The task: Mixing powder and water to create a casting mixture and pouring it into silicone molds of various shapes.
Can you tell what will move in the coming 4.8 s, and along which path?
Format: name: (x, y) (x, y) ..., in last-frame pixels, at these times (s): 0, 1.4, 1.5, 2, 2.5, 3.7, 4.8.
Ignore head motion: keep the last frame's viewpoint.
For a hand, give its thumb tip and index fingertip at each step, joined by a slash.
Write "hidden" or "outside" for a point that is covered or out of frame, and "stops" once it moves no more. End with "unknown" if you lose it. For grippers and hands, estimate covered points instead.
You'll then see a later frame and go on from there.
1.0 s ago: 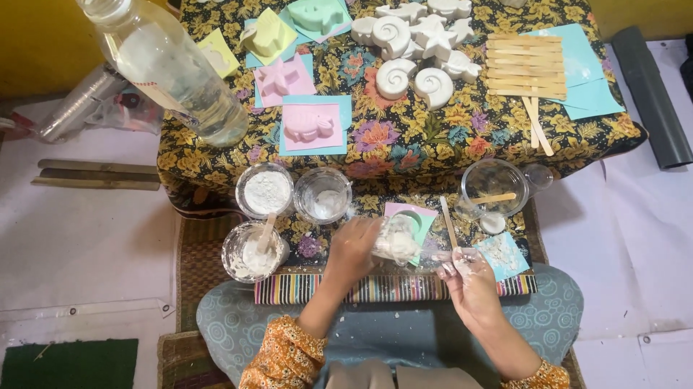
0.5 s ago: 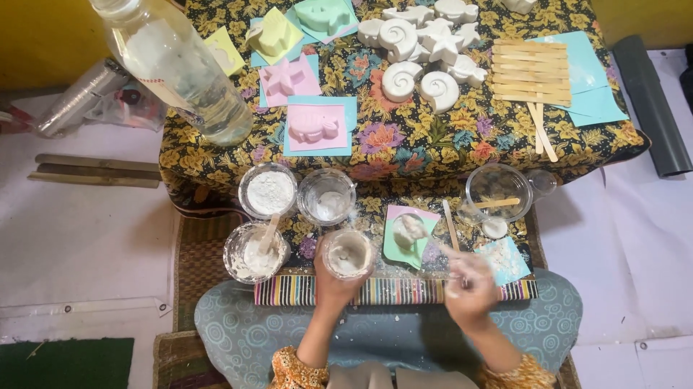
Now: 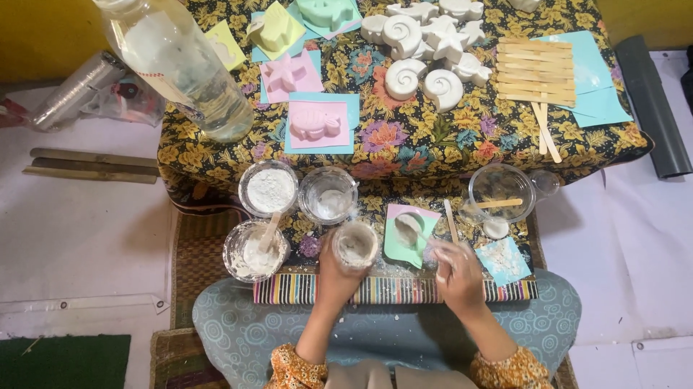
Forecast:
small clear plastic mixing cup: (355, 246) (382, 269) (386, 273) (390, 278) (399, 270) (401, 250) (342, 240)
clear plastic spoon: (423, 238) (396, 270) (397, 273) (400, 282) (413, 270) (432, 260) (423, 244)
left hand: (374, 261)/(354, 230) (402, 266)/(387, 239) (402, 262)/(398, 244) (406, 262)/(403, 244) (407, 248)/(403, 237) (392, 269)/(403, 229) (369, 280)/(358, 282)
right hand: (442, 258)/(443, 253) (419, 293)/(411, 290) (409, 292)/(406, 289) (413, 305)/(415, 297) (432, 283)/(428, 286) (455, 255)/(461, 252) (443, 271)/(440, 247)

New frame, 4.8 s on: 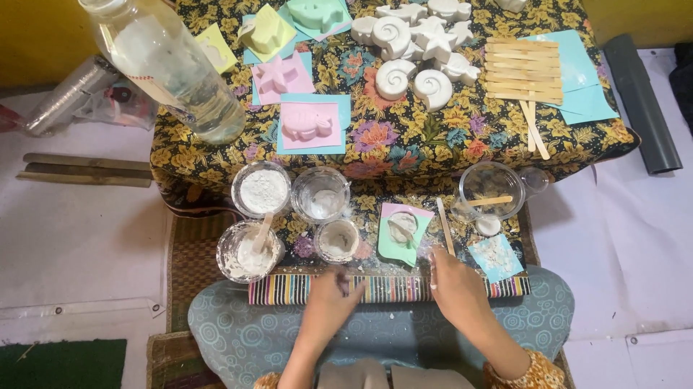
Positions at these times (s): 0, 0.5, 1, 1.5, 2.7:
left hand: (365, 281)/(354, 282) (390, 250)/(383, 240) (389, 251)/(387, 238) (389, 251)/(383, 234) (343, 278)/(342, 287)
right hand: (438, 271)/(434, 248) (438, 274)/(436, 267) (434, 278)/(434, 272) (433, 281)/(434, 278) (435, 268)/(436, 263)

